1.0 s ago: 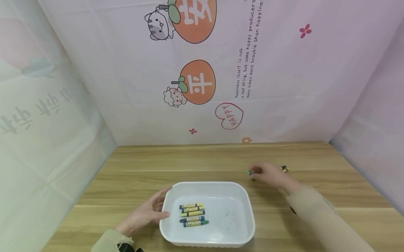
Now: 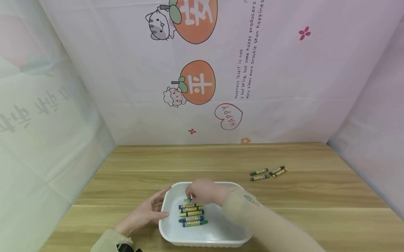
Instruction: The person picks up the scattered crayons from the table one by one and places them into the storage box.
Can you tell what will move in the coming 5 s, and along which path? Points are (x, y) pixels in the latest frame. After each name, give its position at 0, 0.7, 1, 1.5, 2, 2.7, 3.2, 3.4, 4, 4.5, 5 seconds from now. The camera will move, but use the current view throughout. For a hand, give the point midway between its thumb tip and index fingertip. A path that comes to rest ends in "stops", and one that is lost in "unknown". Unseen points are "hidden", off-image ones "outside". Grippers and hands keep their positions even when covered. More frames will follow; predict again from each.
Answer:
gray-blue crayon: (259, 178) (259, 178) (259, 178) (259, 178) (259, 178) (259, 178) (260, 180) (258, 181) (246, 170) (212, 170) (208, 202)
right hand: (194, 203) (192, 200) (193, 189) (229, 175) (258, 170) (260, 180) (258, 182) (257, 182) (246, 172) (210, 176) (203, 205)

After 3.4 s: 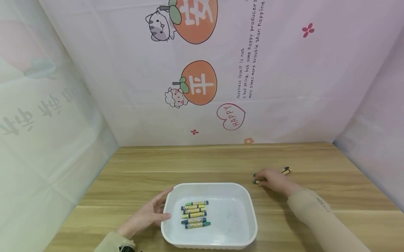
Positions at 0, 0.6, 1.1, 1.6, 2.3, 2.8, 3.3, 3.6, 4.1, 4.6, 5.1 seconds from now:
gray-blue crayon: (261, 183) (249, 171) (213, 172) (210, 203) (216, 207) stops
right hand: (260, 183) (248, 173) (212, 177) (205, 207) (214, 208) (212, 191) (250, 178) (268, 179) (286, 175) (289, 179) (289, 181)

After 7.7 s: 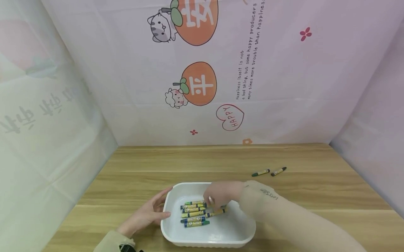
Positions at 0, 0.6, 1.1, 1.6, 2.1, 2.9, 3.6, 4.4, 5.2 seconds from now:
dark blue crayon: (278, 171) (278, 171) (278, 171) (278, 172) (278, 173) (280, 179) (266, 180) (219, 184) (218, 204)
right hand: (216, 210) (229, 197) (243, 193) (269, 172) (278, 172) (280, 181) (267, 182) (219, 186) (214, 209)

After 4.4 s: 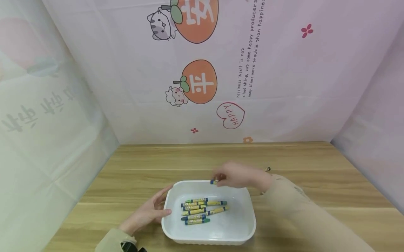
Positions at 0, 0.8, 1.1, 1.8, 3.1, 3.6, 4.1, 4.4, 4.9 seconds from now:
dark blue crayon: (219, 182) (218, 203) stops
dark green crayon: (265, 170) (265, 170) (265, 170) (265, 170) (265, 170) (261, 174) (261, 177) (251, 168) (217, 190)
right hand: (219, 184) (214, 207) (213, 203) (227, 186) (262, 172) (262, 175) (260, 178) (250, 168) (214, 191)

